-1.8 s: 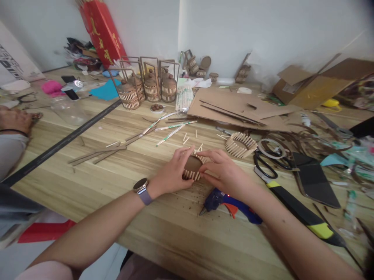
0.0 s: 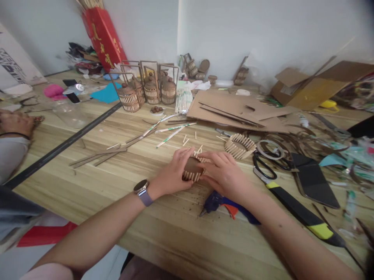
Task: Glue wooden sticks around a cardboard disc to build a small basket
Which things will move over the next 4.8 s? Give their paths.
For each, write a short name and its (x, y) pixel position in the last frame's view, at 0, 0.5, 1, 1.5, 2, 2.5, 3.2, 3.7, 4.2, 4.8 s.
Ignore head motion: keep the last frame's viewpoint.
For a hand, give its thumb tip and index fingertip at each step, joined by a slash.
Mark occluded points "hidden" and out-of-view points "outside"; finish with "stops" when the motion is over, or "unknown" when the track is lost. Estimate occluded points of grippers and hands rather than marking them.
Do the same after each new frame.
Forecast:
blue hot glue gun: (224, 202) (224, 202) (229, 199) (238, 186) (229, 190) (228, 190) (229, 191) (228, 206) (220, 215) (220, 216)
right hand: (203, 172)/(197, 169) (233, 204)/(239, 202) (242, 210)/(239, 206) (229, 197)/(226, 193) (223, 196)/(224, 199) (222, 194)/(223, 199) (222, 194)/(227, 201) (240, 224)/(231, 222) (234, 224)/(235, 226) (230, 170)/(232, 173)

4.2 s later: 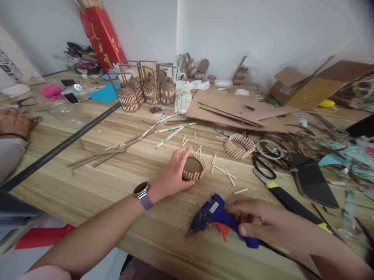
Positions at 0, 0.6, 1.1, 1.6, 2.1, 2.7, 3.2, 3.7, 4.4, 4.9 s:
short wooden stick: (230, 178) (228, 172) (203, 177) (199, 175) (198, 177) (198, 177) (198, 177) (198, 177) hidden hidden
right hand: (233, 225)/(234, 227) (229, 170)/(231, 174) (211, 173)/(204, 178) (201, 170)/(201, 173) (200, 173)/(199, 175) (199, 176)/(200, 174) (199, 175)/(199, 173) (199, 176)/(199, 173) (206, 176)/(201, 169) (247, 198)/(242, 196)

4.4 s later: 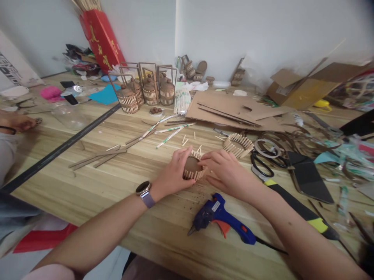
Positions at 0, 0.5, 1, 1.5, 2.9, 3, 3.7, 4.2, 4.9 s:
round cardboard basket with stick wall: (193, 166) (192, 164) (182, 152) (178, 148) (198, 171) (198, 170) (198, 169) stops
blue hot glue gun: (220, 214) (220, 214) (220, 214) (220, 214) (241, 165) stops
short wooden stick: hidden (239, 189) (212, 166) hidden hidden hidden hidden hidden hidden
left hand: (193, 180)/(193, 145) (191, 178)/(190, 143) (185, 163)/(173, 133) (183, 159)/(169, 131) (198, 188)/(200, 157) (199, 190)/(199, 156) (179, 164)/(184, 167) (181, 168)/(189, 166) (195, 176)/(200, 176)
right hand: (207, 174)/(201, 168) (246, 196)/(241, 193) (216, 165)/(214, 168) (204, 150)/(203, 152) (245, 177)/(248, 174) (246, 177)/(248, 173) (235, 193)/(227, 195) (244, 192)/(235, 194) (263, 168)/(257, 171)

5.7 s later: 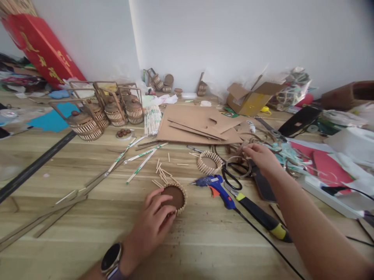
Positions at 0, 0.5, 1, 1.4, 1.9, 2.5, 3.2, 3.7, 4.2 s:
curled cardboard strip: (243, 146) (235, 132) (219, 140) stops
long brown cardboard strip: hidden hidden hidden (228, 178) (212, 193) (187, 218) (175, 222) stops
left hand: (170, 213)/(176, 212) (171, 212)/(176, 212) (171, 213)/(175, 210) (171, 213)/(175, 211) (154, 204)/(155, 192) (149, 198)/(159, 197) (162, 223)/(164, 223) (166, 221)/(163, 224) (166, 221)/(161, 225)
right hand: (241, 146)/(242, 150) (254, 139)/(252, 135) (226, 155)/(224, 155) (223, 169)/(228, 175) (209, 178)/(212, 183) (192, 198)/(191, 201) (182, 222)/(181, 226) (180, 220)/(184, 230) (178, 223)/(179, 228)

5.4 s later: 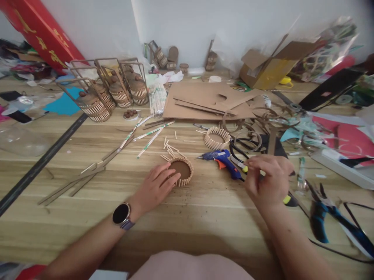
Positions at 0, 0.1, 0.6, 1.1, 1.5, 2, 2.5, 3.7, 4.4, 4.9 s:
round cardboard basket with stick wall: (181, 171) (180, 171) (174, 165) stops
long brown cardboard strip: (272, 142) (258, 146) (205, 176) (195, 193) (201, 202) (208, 202) (212, 198) (203, 197) (200, 199) (200, 196)
thin roll of white tape: (247, 142) (247, 142) (247, 142) (247, 142) (247, 142) (247, 142) (247, 142) (213, 175) (201, 194) (212, 190)
left hand: (172, 183)/(180, 175) (171, 182)/(179, 175) (182, 193)/(189, 178) (191, 189)/(186, 199) (179, 197)/(177, 199) (191, 215)/(197, 206) (190, 210)/(197, 199) (194, 207)/(197, 203) (189, 198)/(192, 204) (188, 194)/(191, 193)
right hand: (249, 162)/(243, 167) (245, 163)/(239, 167) (210, 184)/(200, 183) (204, 198)/(200, 196) (222, 201)/(224, 204) (222, 198)/(226, 200) (222, 189)/(227, 192) (215, 188)/(212, 191) (207, 200)/(205, 198) (221, 206)/(220, 206)

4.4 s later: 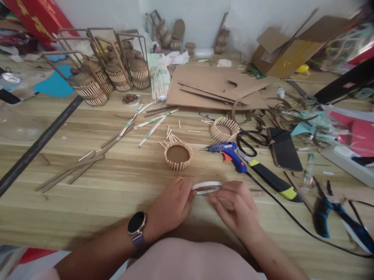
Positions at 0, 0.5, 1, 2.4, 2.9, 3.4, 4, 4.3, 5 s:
long brown cardboard strip: (205, 192) (206, 189) (249, 194) (205, 190) (251, 193) (247, 191) (247, 191) (246, 191) (198, 193)
thin roll of white tape: (207, 187) (220, 184) (211, 179) (234, 213) (212, 204) (211, 206) (211, 206) (210, 206) (225, 207)
left hand: (194, 190)/(196, 196) (193, 187)/(195, 185) (195, 194)/(202, 186) (192, 209)/(195, 198) (190, 215)/(194, 201) (191, 213)/(193, 201) (190, 213)/(192, 202) stops
right hand: (213, 194)/(211, 192) (231, 202)/(228, 201) (206, 193)/(206, 197) (215, 191)/(221, 200) (194, 184)/(195, 191) (194, 184)/(193, 190) (194, 184)/(194, 191) (194, 184)/(193, 191) (206, 187)/(213, 197)

